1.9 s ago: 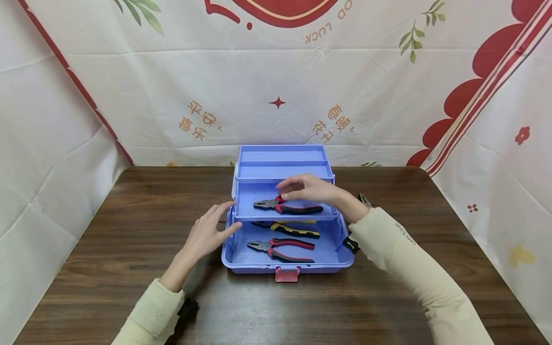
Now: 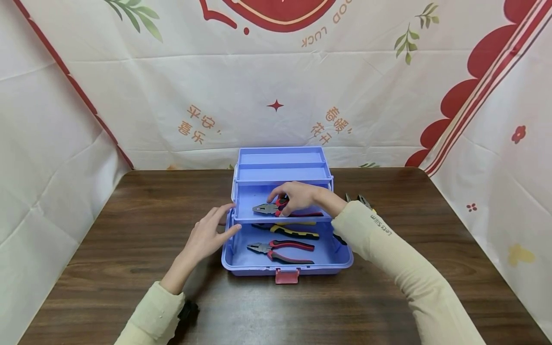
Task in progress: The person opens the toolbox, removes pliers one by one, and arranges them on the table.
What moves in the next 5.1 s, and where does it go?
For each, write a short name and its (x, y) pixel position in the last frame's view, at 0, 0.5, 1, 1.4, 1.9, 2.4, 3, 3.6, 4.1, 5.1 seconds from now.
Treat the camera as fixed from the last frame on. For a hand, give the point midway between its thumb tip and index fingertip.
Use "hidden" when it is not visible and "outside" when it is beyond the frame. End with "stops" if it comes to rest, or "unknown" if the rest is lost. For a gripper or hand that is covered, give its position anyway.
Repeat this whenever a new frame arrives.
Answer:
red and black pliers: (279, 209) (279, 209) (280, 202) (286, 189) (307, 179) (341, 178) (381, 187) (397, 200) (399, 209) (393, 214)
right hand: (282, 209) (282, 210) (283, 204) (288, 191) (308, 178) (342, 175) (383, 184) (401, 196) (402, 205) (396, 212)

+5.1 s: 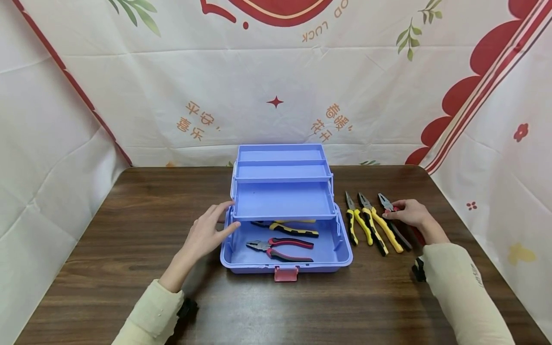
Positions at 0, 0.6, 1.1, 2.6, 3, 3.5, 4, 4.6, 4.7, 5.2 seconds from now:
right hand: (396, 210) (396, 207) (354, 186) (270, 236) (270, 248) (274, 247) (274, 247) (276, 254) stops

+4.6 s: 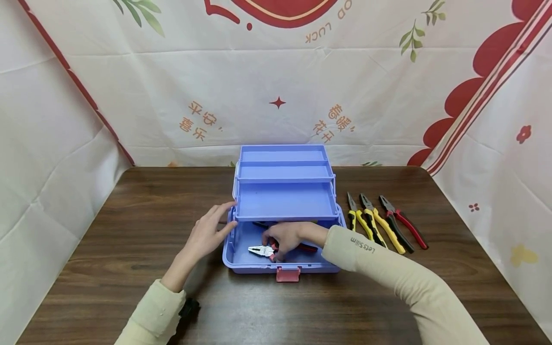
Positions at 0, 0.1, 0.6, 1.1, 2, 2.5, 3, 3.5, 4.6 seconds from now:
red and black pliers: (275, 251) (275, 252) (275, 253) (278, 251) (286, 239) (309, 227) (334, 215) (364, 206) (419, 204)
right hand: (278, 254) (280, 256) (280, 257) (283, 256) (290, 244) (311, 232) (335, 220) (363, 208) (419, 204)

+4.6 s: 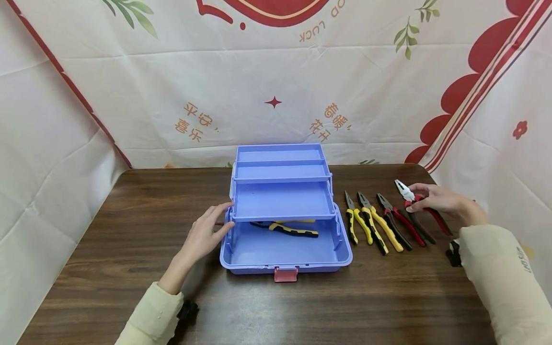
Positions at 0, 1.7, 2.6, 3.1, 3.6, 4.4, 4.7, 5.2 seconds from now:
red and black pliers: (417, 201) hidden hidden (413, 213) stops

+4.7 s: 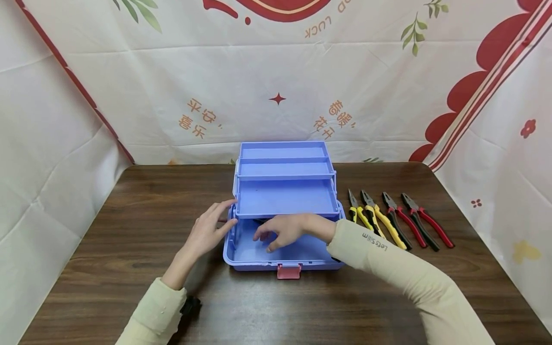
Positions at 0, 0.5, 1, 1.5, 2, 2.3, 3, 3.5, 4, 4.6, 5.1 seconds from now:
yellow and black pliers: (261, 221) (272, 224) (280, 242) (280, 242) (281, 245) (281, 246) (285, 250) (294, 236) (324, 225) (372, 219) (403, 220)
right hand: (269, 245) (277, 233) (280, 240) (281, 243) (282, 249) (281, 251) (285, 254) (292, 244) (320, 230) (365, 223) (397, 219)

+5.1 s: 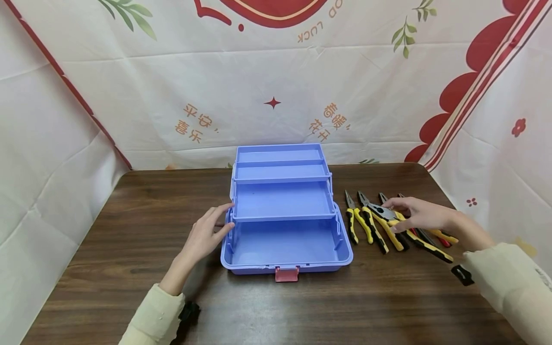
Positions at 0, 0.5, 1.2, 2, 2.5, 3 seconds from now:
yellow and black pliers: (398, 219) (431, 217) (445, 212) (442, 213) (440, 214) (437, 213)
right hand: (393, 219) (424, 213) (439, 205) unknown

